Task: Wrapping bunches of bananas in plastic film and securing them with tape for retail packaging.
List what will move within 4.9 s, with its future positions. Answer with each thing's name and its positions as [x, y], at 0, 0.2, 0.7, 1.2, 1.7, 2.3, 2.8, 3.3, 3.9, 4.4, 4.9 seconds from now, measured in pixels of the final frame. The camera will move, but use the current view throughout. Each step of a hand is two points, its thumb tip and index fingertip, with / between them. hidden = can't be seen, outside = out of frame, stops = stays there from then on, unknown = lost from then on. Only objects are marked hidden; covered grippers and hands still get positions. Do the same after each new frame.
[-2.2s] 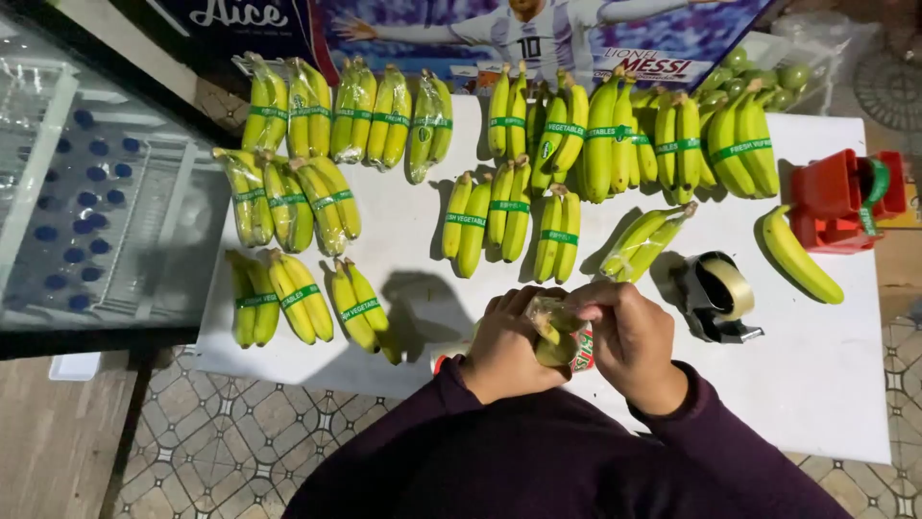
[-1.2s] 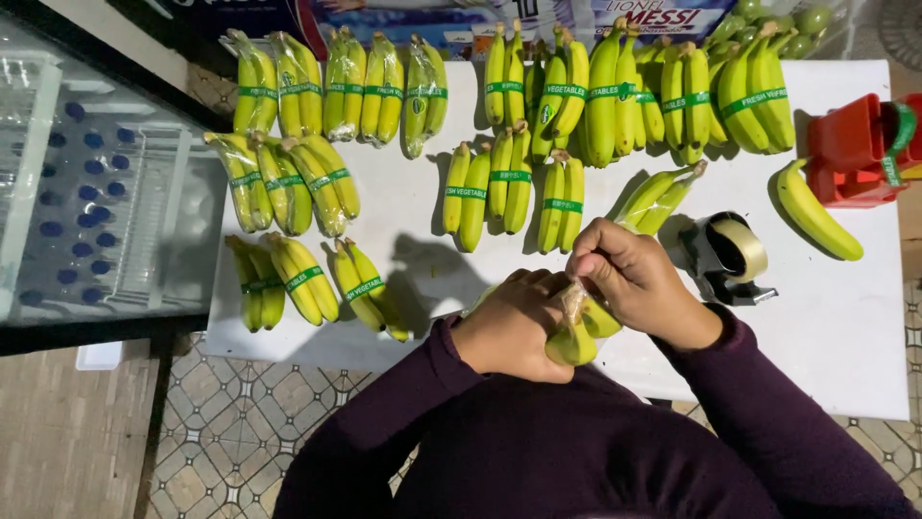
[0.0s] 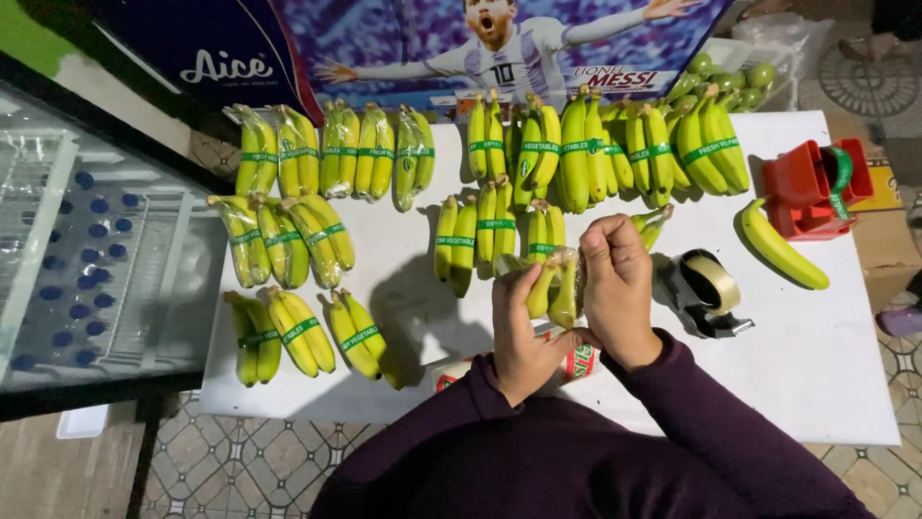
banana bunch with green band and oval sticker: [556, 288] [557, 293] [542, 317] [549, 323] [537, 327] [526, 319] [427, 333] [532, 289] [552, 315] [551, 317] [543, 320]
left hand: [600, 338]/[534, 266] [596, 342]/[535, 267] [540, 324]/[530, 238] [541, 299]/[517, 237] [555, 292]/[541, 272] [563, 305]/[540, 264] [424, 341]/[435, 324] [553, 292]/[544, 242] [583, 330]/[564, 262] [584, 331]/[552, 260] [583, 317]/[545, 263]
right hand: [595, 226]/[588, 245] [605, 233]/[596, 245] [595, 253]/[583, 217] [542, 262]/[544, 246] [555, 269]/[553, 254] [576, 251]/[578, 256] outside unknown

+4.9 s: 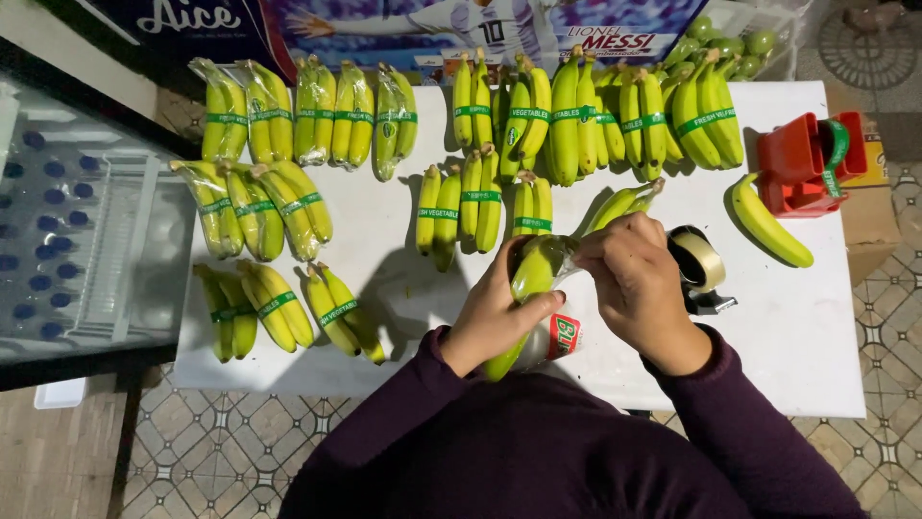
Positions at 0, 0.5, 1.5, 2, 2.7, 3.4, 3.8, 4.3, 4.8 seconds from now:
banana bunch with green band and oval sticker: [526, 300] [522, 291] [470, 294] [468, 304] [469, 304] [471, 308] [501, 290] [530, 252] [521, 235]
left hand: [567, 298]/[530, 239] [547, 283]/[538, 229] [440, 237]/[477, 223] [442, 247]/[481, 240] [445, 251]/[480, 238] [447, 250]/[484, 242] [499, 247]/[502, 237] [549, 266]/[520, 210] [537, 258]/[495, 195]
right hand: [579, 250]/[581, 261] [554, 259]/[543, 265] [728, 280]/[732, 282] [712, 289]/[707, 302] [709, 314]/[709, 325] [690, 322]/[686, 327] [723, 295]/[714, 303] [561, 259]/[559, 272] [535, 243]/[541, 261]

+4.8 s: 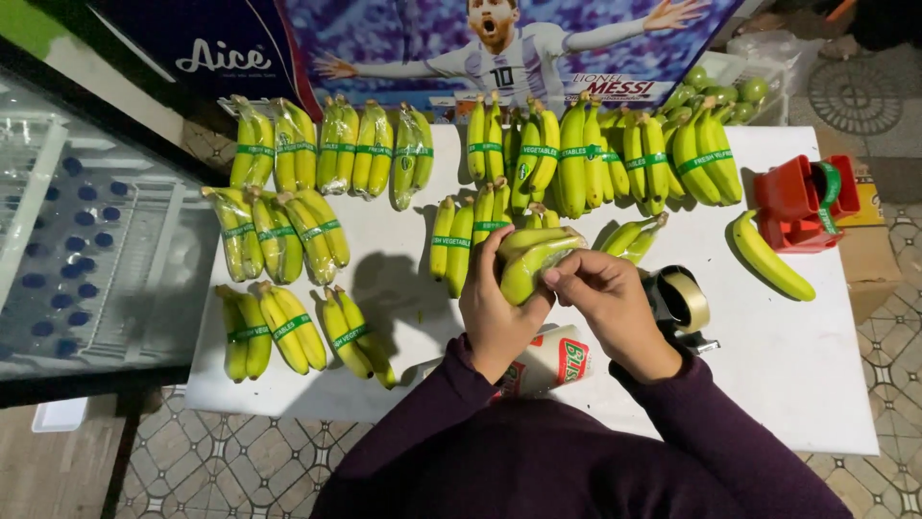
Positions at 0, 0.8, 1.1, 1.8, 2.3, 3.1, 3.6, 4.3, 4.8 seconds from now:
banana bunch with green band and oval sticker: [533, 265] [545, 276] [540, 281] [543, 314] [527, 306] [369, 247] [359, 216] [369, 243] [369, 243]
banana bunch with green band: [451, 244] [451, 244] [451, 244] [451, 244] [451, 244] [451, 244] [451, 244] [430, 259] [559, 308]
plastic film roll with red labels: [511, 371] [511, 371] [511, 371] [511, 371] [511, 371] [511, 371] [511, 371] [504, 372] [461, 385]
left hand: [547, 287]/[509, 228] [540, 305]/[511, 241] [537, 312]/[511, 245] [537, 293]/[535, 245] [499, 293]/[495, 260] [408, 257]/[361, 248] [403, 239]/[363, 222] [455, 283]/[423, 264] [559, 361]/[525, 290]
right hand: [546, 272]/[551, 290] [545, 281]/[554, 299] [532, 285]/[537, 291] [555, 279]/[561, 269] [536, 333]/[525, 298] [601, 333]/[597, 319] [671, 363]/[669, 354] [588, 350]/[582, 347] [552, 315]/[567, 283]

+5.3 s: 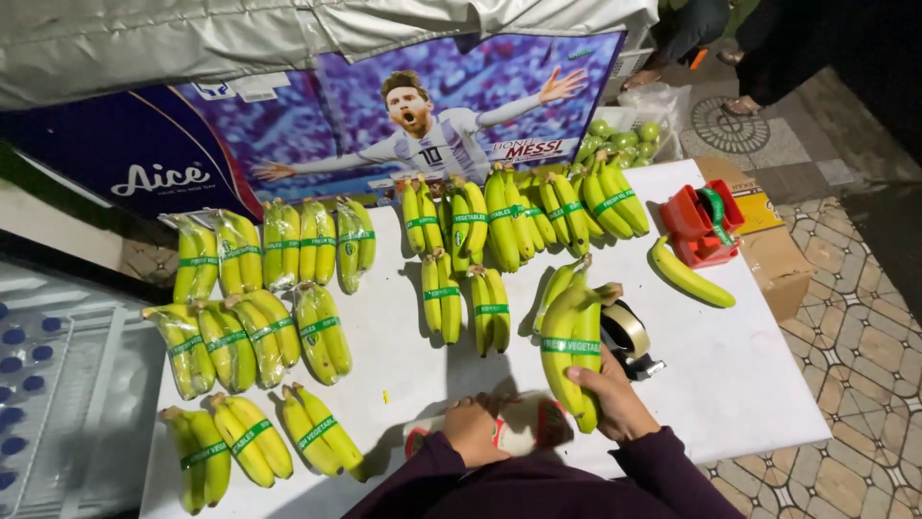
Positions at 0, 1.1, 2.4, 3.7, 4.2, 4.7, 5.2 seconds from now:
banana bunch with green band: [572, 347] [621, 348] [618, 375] [612, 373] [590, 374] [550, 407] [538, 431]
plastic film roll with red labels: [493, 431] [485, 390] [489, 396] [491, 407] [493, 433] [506, 441] [490, 432]
left hand: [513, 457]/[483, 432] [486, 394]/[485, 389] [491, 392]/[490, 400] [499, 409]/[489, 400] [515, 420]/[513, 423] [520, 419]/[500, 431] [506, 435]/[508, 436]
right hand: [565, 372]/[563, 345] [637, 358]/[597, 328] [626, 384]/[609, 374] [626, 378]/[609, 366] [601, 369]/[589, 348] [551, 392]/[530, 372] [528, 427]/[499, 404]

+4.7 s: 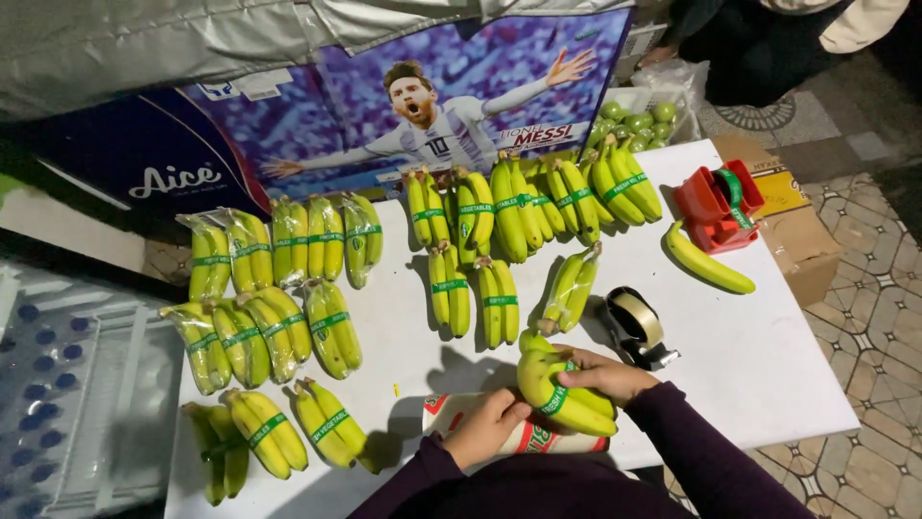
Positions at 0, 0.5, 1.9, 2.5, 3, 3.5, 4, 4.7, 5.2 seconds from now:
banana bunch with green band: [559, 392] [547, 416] [549, 423] [562, 414] [573, 410] [572, 385] [572, 411] [611, 378] [513, 394]
plastic film roll with red labels: [516, 427] [500, 418] [501, 424] [510, 415] [516, 419] [522, 417] [511, 400] [508, 415] [500, 412]
left hand: [529, 405]/[509, 416] [515, 421]/[517, 422] [497, 422]/[495, 410] [492, 426]/[495, 432] [493, 421]/[493, 426] [499, 410]/[501, 412] [495, 417]/[500, 412] [554, 446]/[572, 435] [547, 454]/[563, 446]
right hand: [559, 377]/[539, 358] [537, 412]/[508, 390] [542, 427]/[522, 410] [555, 416]/[533, 399] [573, 403]/[557, 387] [567, 380]/[560, 369] [573, 410]/[549, 387] [613, 373]/[593, 347] [504, 400]/[490, 385]

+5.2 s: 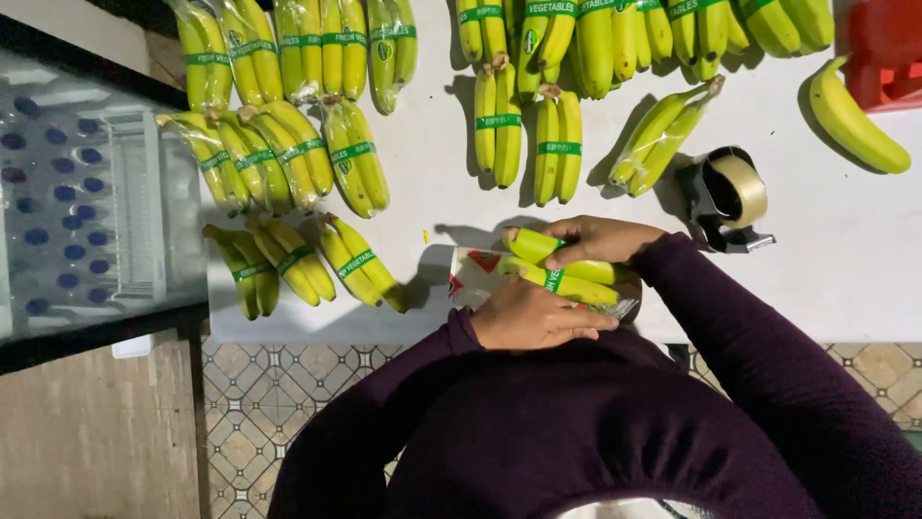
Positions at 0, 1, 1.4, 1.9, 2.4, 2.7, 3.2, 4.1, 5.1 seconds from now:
banana bunch with green band: [559, 268] [551, 292] [550, 289] [552, 288] [552, 288] [548, 294] stops
plastic film roll with red labels: [542, 287] [549, 309] stops
left hand: [589, 339]/[610, 334] [553, 242]/[551, 252] [561, 239]/[558, 253] [566, 247]/[563, 257] [564, 259]/[559, 264] [524, 272]/[536, 243] [509, 278]/[522, 234] [471, 271]/[467, 257] [492, 235]/[488, 222]
right hand: [546, 272]/[532, 251] [548, 287]/[535, 270] [572, 267]/[551, 261] [618, 219]/[620, 230] [595, 231]/[604, 235] [590, 238]/[595, 246] [588, 239]/[594, 249] [588, 244]/[594, 250] [614, 240]/[609, 248]

